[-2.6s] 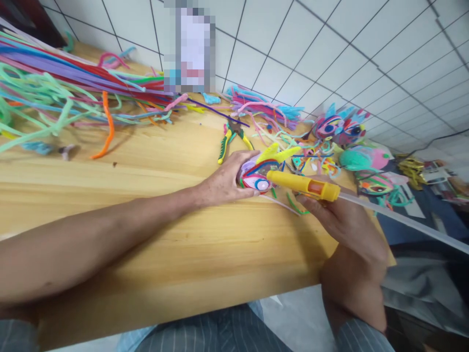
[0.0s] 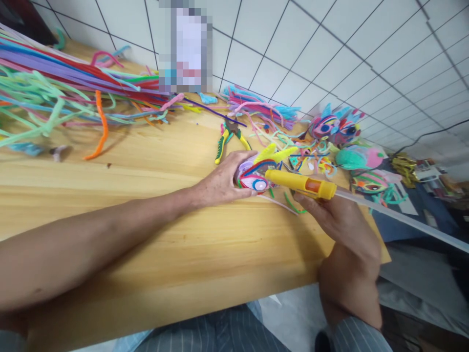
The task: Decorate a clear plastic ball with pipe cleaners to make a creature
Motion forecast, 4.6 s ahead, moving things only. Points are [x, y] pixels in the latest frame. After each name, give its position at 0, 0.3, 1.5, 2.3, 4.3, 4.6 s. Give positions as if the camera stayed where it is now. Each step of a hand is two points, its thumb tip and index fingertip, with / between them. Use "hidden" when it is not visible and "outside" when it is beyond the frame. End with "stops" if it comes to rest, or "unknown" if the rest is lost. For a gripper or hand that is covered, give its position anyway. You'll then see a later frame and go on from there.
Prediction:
yellow hot glue gun: [303, 184] [303, 183] [315, 178] [307, 179] [357, 200] [357, 200]
light pink pipe cleaner: [276, 202] [276, 202] [276, 202] [276, 202] [276, 202] [263, 198]
left hand: [260, 195]/[259, 156] [258, 195]/[259, 156] [244, 193]/[239, 163] stops
right hand: [294, 194]/[295, 195] [295, 194]/[295, 195] [308, 188]/[318, 198] [303, 189]/[305, 198] [346, 217]/[348, 222] [272, 205]/[269, 203]

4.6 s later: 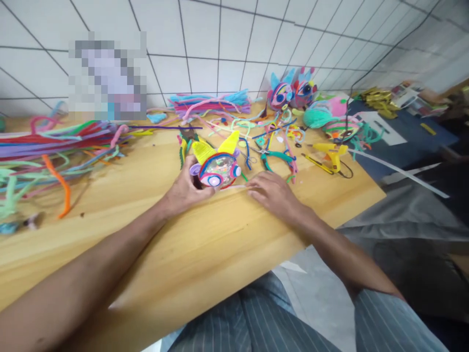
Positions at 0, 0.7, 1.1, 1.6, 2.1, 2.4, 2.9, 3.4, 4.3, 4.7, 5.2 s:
light pink pipe cleaner: [239, 188] [230, 171] [219, 162] [221, 163] [219, 163] [229, 157] [230, 158] [230, 160] [227, 161] [224, 160] hidden
right hand: [249, 190]/[246, 190] [237, 166]/[234, 171] [223, 161]/[222, 167] [224, 159]/[223, 167] [223, 158]/[221, 165] [239, 151]/[233, 156] [243, 157]/[236, 161] [242, 161]/[233, 164] [240, 168]/[227, 164] [233, 179]/[223, 162] [228, 182]/[221, 163]

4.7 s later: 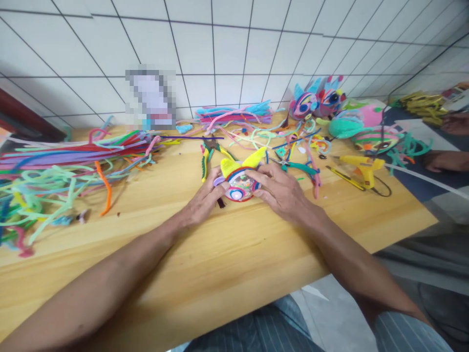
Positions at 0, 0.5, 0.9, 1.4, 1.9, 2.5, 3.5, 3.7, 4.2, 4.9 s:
pipe cleaner creature ball with yellow ears: [240, 183] [240, 182] [240, 182] [240, 184] [240, 184] [239, 183] [236, 187] stops
light pink pipe cleaner: [244, 171] hidden hidden hidden hidden hidden [238, 176] [236, 177] [235, 180] [241, 179]
right hand: [253, 191]/[244, 173] [247, 194]/[242, 174] [246, 193]/[241, 174] [245, 197]/[236, 178] [244, 196]/[235, 177] [245, 195]/[236, 177] [243, 198]/[239, 178] [243, 198]/[238, 179] [242, 199]/[235, 181] [243, 200]/[248, 167]

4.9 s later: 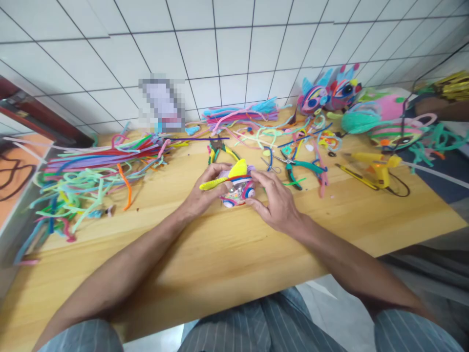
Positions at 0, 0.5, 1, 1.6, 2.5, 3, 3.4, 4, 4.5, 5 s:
light pink pipe cleaner: [243, 180] [244, 184] [247, 187] [241, 192] [238, 189] [239, 190] [243, 189] [244, 190] [254, 193] [259, 196]
left hand: [233, 185]/[230, 172] [218, 199]/[233, 174] [240, 194]/[243, 177] [235, 197]/[239, 177] [228, 200]/[244, 177] [235, 195]/[239, 177] [235, 195]/[237, 179] [237, 197]/[238, 180] [240, 200]/[240, 182] [239, 200]/[239, 184]
right hand: [245, 199]/[248, 169] [242, 202]/[248, 169] [248, 195]/[244, 177] [248, 194]/[237, 198] [251, 190]/[239, 195] [251, 189]/[240, 194] [251, 188]/[241, 191] [248, 191]/[244, 194] [247, 199]/[249, 190] [249, 197]/[253, 185]

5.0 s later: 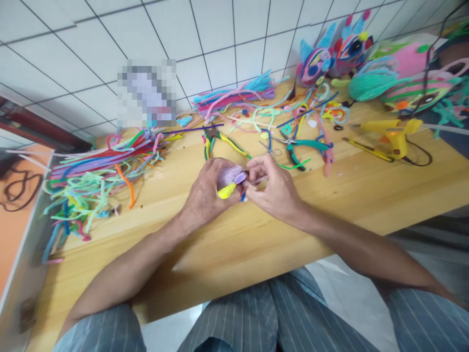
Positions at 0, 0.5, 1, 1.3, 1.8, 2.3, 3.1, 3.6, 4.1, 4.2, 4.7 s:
pipe cleaner creature ball with yellow ears: [232, 182] [224, 171] [220, 171] [224, 172] [231, 174] [229, 173] [227, 172] [226, 171] [227, 170] [227, 170] [213, 159]
light pink pipe cleaner: [258, 181] [254, 183] [253, 193] [257, 194] [258, 187] [256, 191] [246, 174] [241, 166] [251, 163] [249, 162] [227, 158]
teal-handled pliers: [299, 146] [299, 146] [299, 146] [299, 146] [299, 146] [299, 146] [299, 146] [299, 146] [294, 146] [297, 145] [321, 145]
left hand: [238, 188]/[236, 171] [236, 186]/[218, 161] [231, 190]/[211, 164] [246, 197]/[216, 167] [246, 192]/[228, 166] [243, 189]/[225, 164] unknown
right hand: [248, 183]/[249, 170] [294, 149]/[293, 147] [257, 185]/[253, 173] [245, 191]/[239, 190] [251, 182]/[246, 188] [245, 181]/[244, 188] [331, 132]/[322, 131] [341, 139]/[343, 136] [288, 157]/[301, 143] [293, 152]/[301, 141] [322, 160]/[312, 151]

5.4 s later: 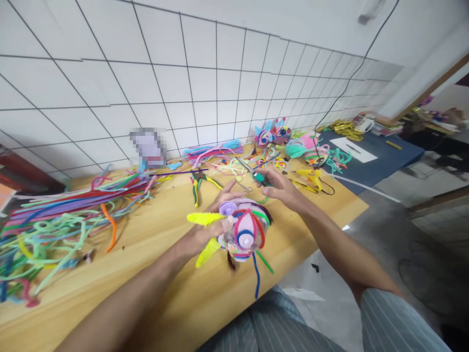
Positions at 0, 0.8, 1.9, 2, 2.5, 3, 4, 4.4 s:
pipe cleaner creature ball with yellow ears: [243, 228] [235, 187] [205, 172] [211, 170] [223, 177] [224, 179] [223, 180] [228, 180]
light pink pipe cleaner: [230, 182] [244, 169] [205, 153] [221, 156] [244, 182] [227, 184] [246, 195] [249, 199]
teal-handled pliers: [258, 176] [263, 162] [284, 163] [284, 168] [274, 188] [269, 190] [242, 202] [244, 203]
left hand: [230, 221]/[233, 191] [236, 179]/[240, 167] [204, 161]/[201, 163] [210, 165]/[202, 159] [227, 180]/[209, 158] [220, 180]/[218, 168] [234, 196]/[218, 169] [235, 198]/[206, 166]
right hand: [257, 191]/[251, 175] [269, 167]/[259, 168] [286, 165]/[282, 165] [283, 177]/[281, 173] [262, 201]/[264, 179] [261, 201]/[266, 177] [238, 206]/[248, 187] [239, 206]/[250, 186]

